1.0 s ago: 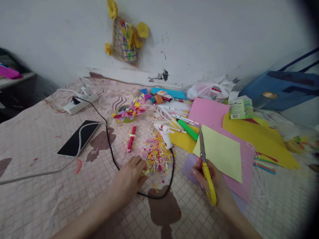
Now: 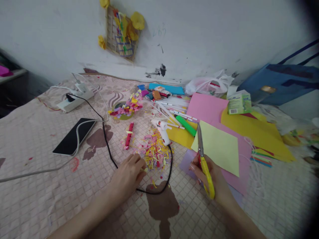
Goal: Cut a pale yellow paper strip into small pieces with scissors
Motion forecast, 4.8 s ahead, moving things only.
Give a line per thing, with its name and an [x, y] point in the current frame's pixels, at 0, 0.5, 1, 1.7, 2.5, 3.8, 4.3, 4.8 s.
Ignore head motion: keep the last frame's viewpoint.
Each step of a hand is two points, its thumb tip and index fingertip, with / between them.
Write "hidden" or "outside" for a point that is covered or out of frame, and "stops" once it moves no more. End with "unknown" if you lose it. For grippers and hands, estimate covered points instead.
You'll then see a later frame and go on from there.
scissors with yellow and red handles: [203, 162] [203, 161] [203, 161] [187, 179] [188, 189] [184, 188] [193, 178] [200, 151]
small pale yellow paper cutout: [146, 169] [145, 166] [145, 162] [169, 190] [170, 186] [169, 192] [167, 179] [142, 156]
left hand: [144, 171]/[145, 172] [145, 171]/[145, 176] [146, 164]/[142, 167] [161, 193]/[168, 196] [172, 190]/[168, 191] [173, 193]/[171, 186] [170, 183]/[164, 184] [142, 156]/[141, 156]
right hand: [190, 166]/[195, 164] [190, 167]/[195, 165] [190, 166]/[194, 164] [175, 189]/[178, 186] [172, 190]/[180, 185] [171, 192]/[178, 185] [177, 181]/[184, 179] [202, 157]/[204, 148]

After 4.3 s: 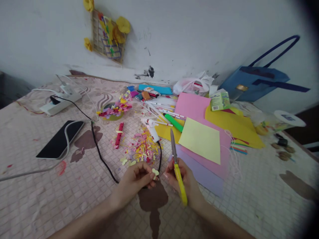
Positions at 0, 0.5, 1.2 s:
scissors with yellow and red handles: [177, 167] [186, 145] [191, 143]
small pale yellow paper cutout: [156, 172] [130, 152] [110, 129]
left hand: [157, 174]/[152, 177] [130, 152]/[130, 153] [111, 128]/[110, 130]
right hand: [164, 172]/[171, 170] [189, 150]/[190, 142] [164, 137]/[165, 129]

